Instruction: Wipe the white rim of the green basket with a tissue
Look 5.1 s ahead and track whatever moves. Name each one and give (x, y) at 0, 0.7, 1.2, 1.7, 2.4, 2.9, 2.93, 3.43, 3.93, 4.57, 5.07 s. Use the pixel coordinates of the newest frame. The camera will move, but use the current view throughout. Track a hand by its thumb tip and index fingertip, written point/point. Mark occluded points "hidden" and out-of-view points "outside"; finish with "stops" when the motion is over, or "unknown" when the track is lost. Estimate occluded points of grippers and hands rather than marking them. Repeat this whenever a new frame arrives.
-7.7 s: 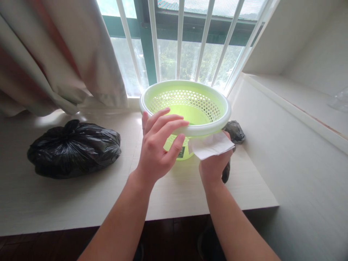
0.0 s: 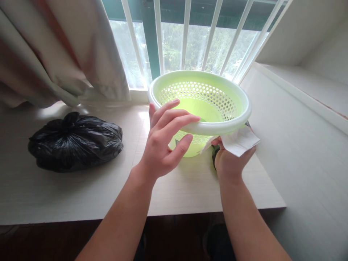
left hand: (189, 135)/(198, 123) (186, 134)/(197, 124) (184, 133)/(195, 123) (183, 132)/(194, 123) (187, 131)/(199, 121) (207, 143)/(211, 118) (207, 143)/(211, 119) (204, 141)/(211, 126) (200, 139)/(212, 126) (196, 139)/(210, 127) (195, 138)/(210, 127)

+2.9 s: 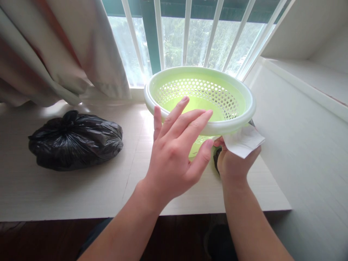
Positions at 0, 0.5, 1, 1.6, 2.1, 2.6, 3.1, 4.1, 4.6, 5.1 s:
green plastic basket with white rim: (200, 109) (200, 109) (203, 110) (205, 110) (206, 110) (207, 110) (207, 111) (208, 111) stops
white tissue: (243, 141) (243, 142) (247, 143) (250, 142) (252, 142) (253, 142) (255, 143) (259, 142) stops
left hand: (208, 142)/(213, 116) (205, 140)/(213, 124) (201, 139)/(214, 124) (197, 138)/(212, 125) (195, 137)/(211, 125) (194, 137)/(208, 125) (192, 138)/(209, 126) (189, 139)/(205, 127) (188, 139)/(204, 127) (186, 138)/(201, 125)
right hand: (228, 129)/(234, 129) (226, 130)/(233, 130) (228, 131)/(235, 131) (232, 131)/(238, 130) (233, 132)/(241, 133) (238, 131)/(244, 131) (244, 128)/(243, 132) (243, 130)/(244, 136) (245, 128)/(244, 138) (252, 124)/(244, 139)

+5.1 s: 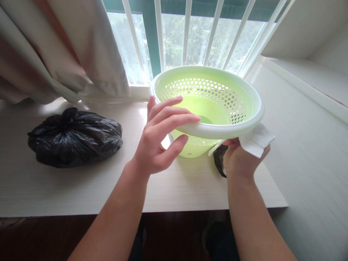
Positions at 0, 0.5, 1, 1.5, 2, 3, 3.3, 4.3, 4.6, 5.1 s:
left hand: (183, 135)/(198, 123) (181, 133)/(195, 123) (179, 132)/(195, 124) (178, 133)/(192, 124) (177, 133)/(193, 125) (179, 130)/(197, 121) (187, 132)/(210, 117) (203, 139)/(220, 128) (201, 137)/(218, 131) (197, 134)/(215, 130)
right hand: (248, 122)/(240, 137) (250, 123)/(247, 129) (252, 122)/(246, 132) (254, 122)/(246, 133) (251, 123)/(249, 128) (247, 123)/(249, 132) (247, 123)/(245, 129) (248, 122)/(244, 129) (250, 121)/(248, 128) (253, 122)/(248, 131)

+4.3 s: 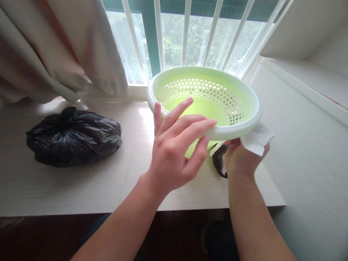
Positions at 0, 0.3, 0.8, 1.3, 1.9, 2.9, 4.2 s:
white tissue: (256, 139) (257, 139) (259, 139) (261, 140) (261, 140) (264, 140) (266, 140)
left hand: (202, 138)/(219, 128) (200, 137)/(217, 131) (196, 134)/(214, 130) (193, 134)/(210, 130) (188, 135)/(206, 130) (183, 131)/(200, 130) (180, 131)/(196, 129)
right hand: (246, 121)/(243, 129) (249, 121)/(247, 127) (251, 121)/(246, 130) (251, 122)/(246, 130) (251, 122)/(247, 131) (258, 122)/(251, 124) (262, 123)/(257, 121)

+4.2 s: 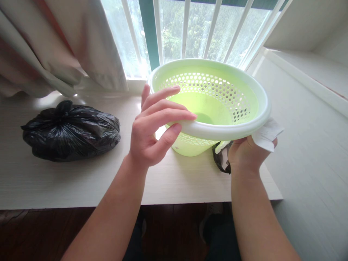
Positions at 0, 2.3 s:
left hand: (177, 123)/(194, 121) (213, 142)/(239, 129)

